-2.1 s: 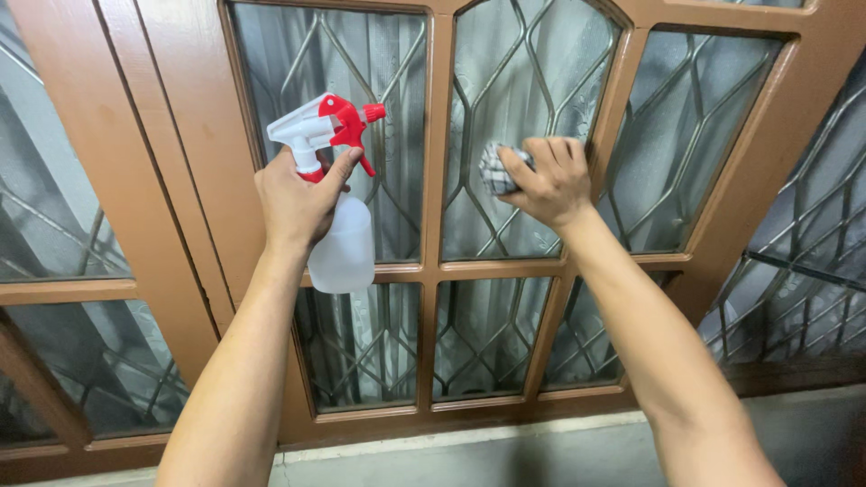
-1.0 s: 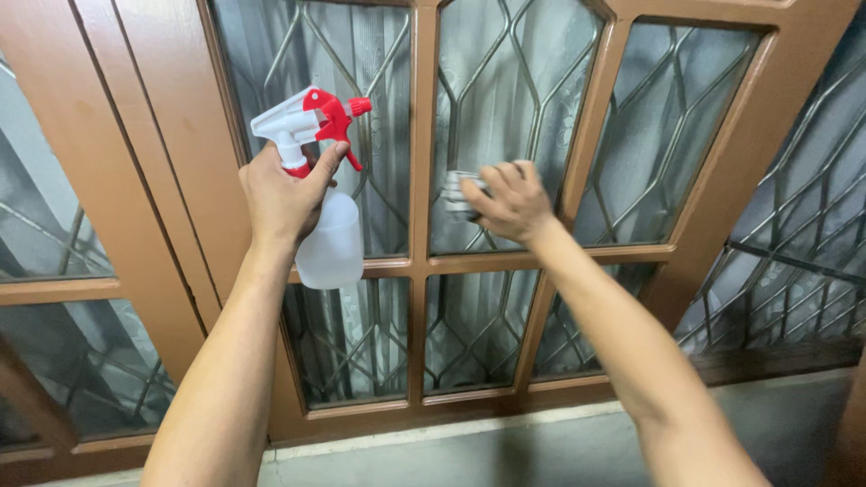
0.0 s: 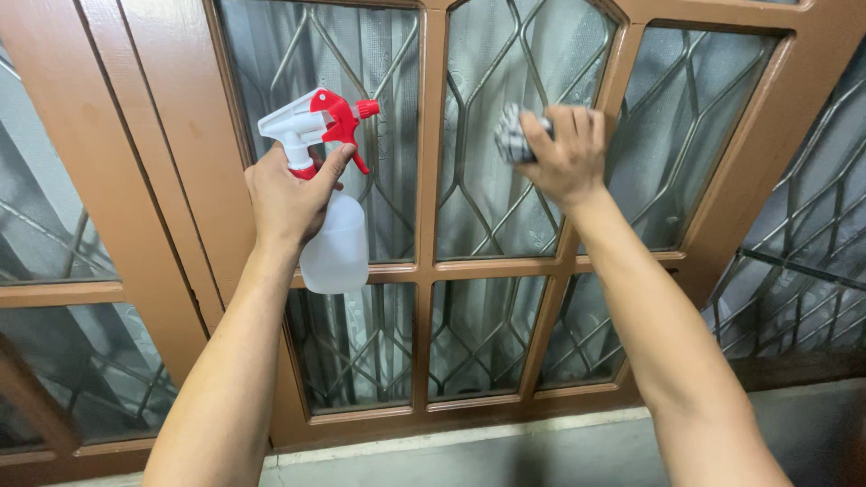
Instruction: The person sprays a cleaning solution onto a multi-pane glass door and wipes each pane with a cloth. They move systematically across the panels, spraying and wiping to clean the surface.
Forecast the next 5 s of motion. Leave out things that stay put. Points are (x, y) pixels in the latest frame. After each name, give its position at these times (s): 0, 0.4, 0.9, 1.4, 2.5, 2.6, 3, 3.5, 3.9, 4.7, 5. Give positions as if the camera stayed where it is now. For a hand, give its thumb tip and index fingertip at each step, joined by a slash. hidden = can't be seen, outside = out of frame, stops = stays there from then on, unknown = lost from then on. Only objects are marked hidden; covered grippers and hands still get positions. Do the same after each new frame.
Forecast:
gray and white checkered cloth: (517, 137) (461, 140) (477, 149) (537, 122) (509, 26) (526, 12) (464, 46) (559, 13) (562, 8) (600, 46) (555, 206)
right hand: (505, 148)/(523, 117) (462, 154)/(468, 119) (469, 158)/(485, 125) (525, 126)/(548, 116) (495, 34)/(520, 25) (509, 23)/(535, 17) (455, 67)/(476, 32) (535, 19)/(564, 10) (553, 16)/(584, 7) (586, 55)/(621, 41) (544, 212)/(571, 194)

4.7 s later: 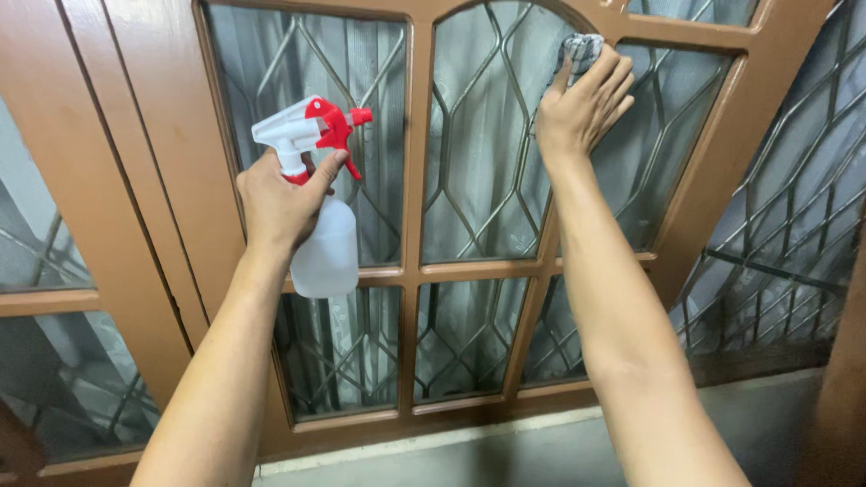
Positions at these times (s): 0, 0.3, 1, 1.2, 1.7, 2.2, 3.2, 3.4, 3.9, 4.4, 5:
translucent spray bottle with red trigger: (322, 221) (318, 226) (246, 245) (233, 245) (221, 193) (226, 170) (368, 257) (399, 261) (332, 306) (241, 314) (197, 340)
gray and white checkered cloth: (578, 57) (538, 211) (434, 212) (435, 174) (470, 20) (515, 35) (467, 320) (464, 338) (418, 386) (411, 414) (419, 353)
left hand: (343, 155)/(317, 159) (334, 160)/(312, 166) (256, 176)/(233, 185) (248, 169)/(226, 176) (234, 121)/(223, 122) (242, 91)/(231, 100) (370, 183)/(361, 180) (390, 197)/(380, 190) (340, 266)/(343, 219) (225, 234)/(234, 225) (189, 259)/(202, 253)
right hand: (565, 65)/(598, 52) (528, 216)/(553, 199) (419, 217)/(448, 202) (421, 177)/(451, 161) (467, 23)/outside (504, 60)/(528, 13) (479, 291)/(450, 282) (487, 304)/(450, 298) (432, 344)/(390, 346) (419, 380)/(395, 388) (413, 343)/(418, 320)

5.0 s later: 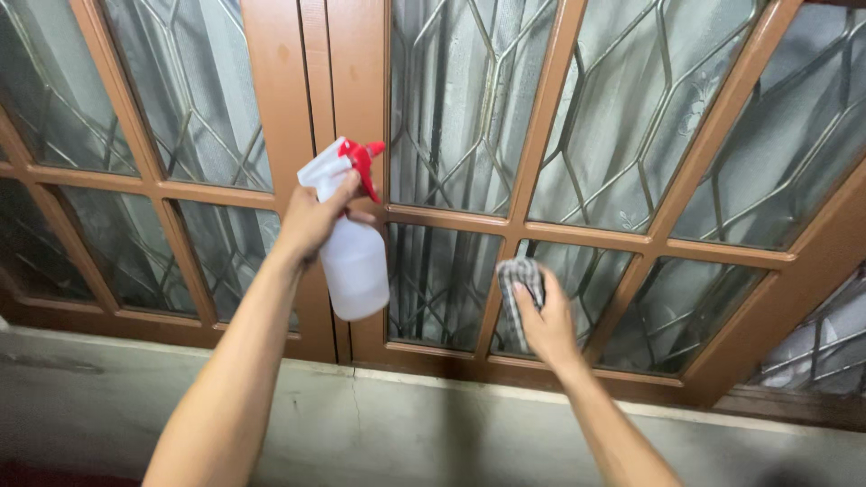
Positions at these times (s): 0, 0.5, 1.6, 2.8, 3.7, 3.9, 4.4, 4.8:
translucent spray bottle with red trigger: (350, 241) (333, 181) (337, 192) (336, 193) (339, 196) stops
gray and white checkered cloth: (520, 295) (443, 181) (477, 213) (440, 204) (395, 190) (424, 195) (428, 187) (442, 194)
left hand: (355, 174)/(361, 171) (354, 111)/(352, 122) (361, 125)/(356, 139) (365, 129)/(357, 144) (363, 131)/(358, 145) stops
right hand: (516, 285)/(524, 266) (456, 195)/(443, 165) (493, 231)/(474, 196) (440, 222)/(443, 207) (396, 204)/(395, 183) (418, 204)/(418, 185) (421, 197)/(423, 180) (436, 204)/(435, 184)

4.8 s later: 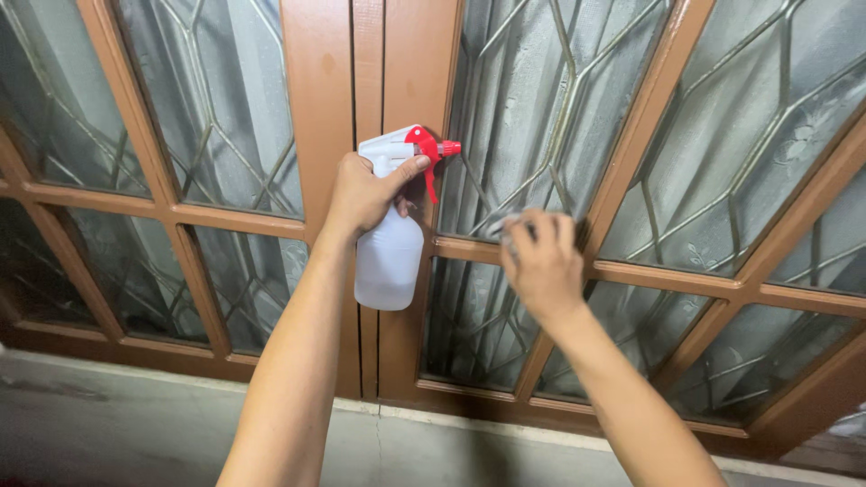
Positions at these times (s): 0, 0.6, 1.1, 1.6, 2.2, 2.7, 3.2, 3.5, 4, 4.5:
translucent spray bottle with red trigger: (390, 231) (490, 291) (582, 337) (699, 358) (686, 344) (810, 226) (805, 234) (807, 233) (806, 236) (813, 237)
gray and white checkered cloth: (509, 227) (562, 247) (620, 297) (702, 285) (635, 274) (572, 181) (586, 221) (564, 237) (565, 234) (529, 230)
left hand: (424, 161)/(415, 175) (499, 215)/(505, 214) (594, 263)/(594, 267) (746, 352)/(703, 317) (640, 296)/(618, 281) (578, 208)/(568, 182) (551, 238)/(589, 227) (544, 246)/(568, 242) (541, 246)/(567, 241) (502, 241)/(529, 236)
right hand: (500, 238)/(502, 217) (568, 239)/(578, 230) (698, 368)/(666, 288) (666, 339)/(729, 277) (705, 308)/(699, 276) (832, 171)/(829, 150) (815, 177)/(819, 167) (820, 175)/(821, 165) stops

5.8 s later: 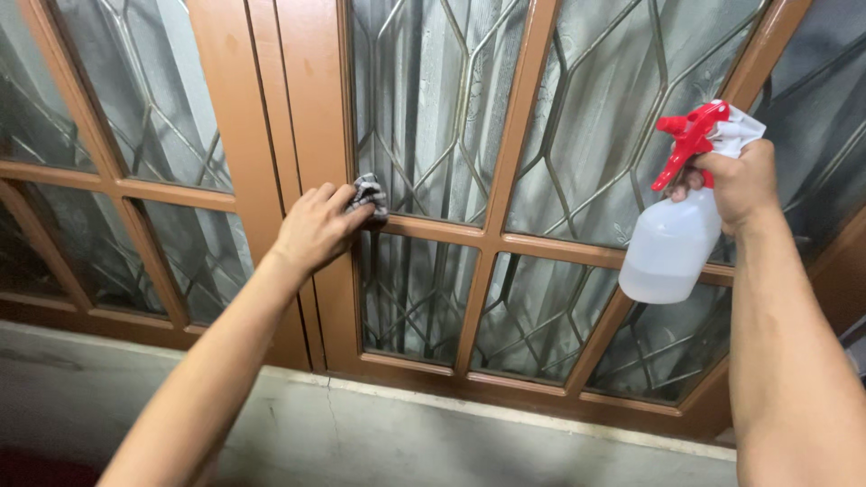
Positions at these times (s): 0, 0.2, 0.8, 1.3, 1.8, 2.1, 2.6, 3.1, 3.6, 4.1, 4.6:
gray and white checkered cloth: (367, 198) (435, 209) (473, 200) (474, 201) (457, 192) (443, 212) (418, 206) (373, 190) (356, 172) (358, 167) (363, 182)
left hand: (353, 224)/(370, 206) (418, 234)/(439, 209) (461, 221)/(468, 199) (478, 218)/(480, 197) (464, 195)/(457, 186) (446, 206)/(442, 197) (421, 198)/(415, 189) (378, 188)/(375, 180) (371, 190)/(371, 165) (368, 169)/(338, 158) (371, 178)/(341, 178)

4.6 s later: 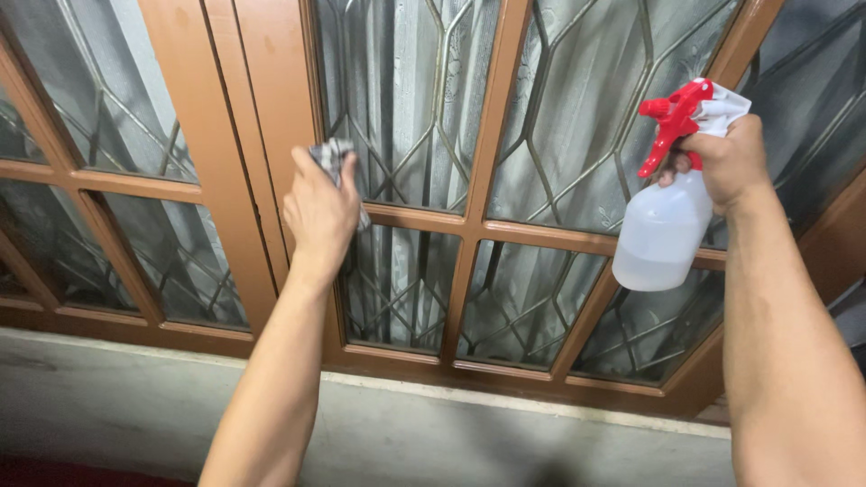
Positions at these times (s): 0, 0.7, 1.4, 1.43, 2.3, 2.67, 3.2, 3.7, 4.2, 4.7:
gray and white checkered cloth: (337, 166) (339, 164) (342, 184) (345, 182) (365, 198) (373, 153) (371, 142) (336, 157) (352, 186) (359, 194)
left hand: (345, 162)/(313, 162) (343, 158)/(314, 147) (327, 181)/(351, 166) (328, 179)/(352, 165) (344, 188)/(368, 173) (354, 165)/(365, 140) (368, 158)/(359, 132) (352, 204)/(339, 161) (366, 199)/(356, 177) (369, 195)/(355, 175)

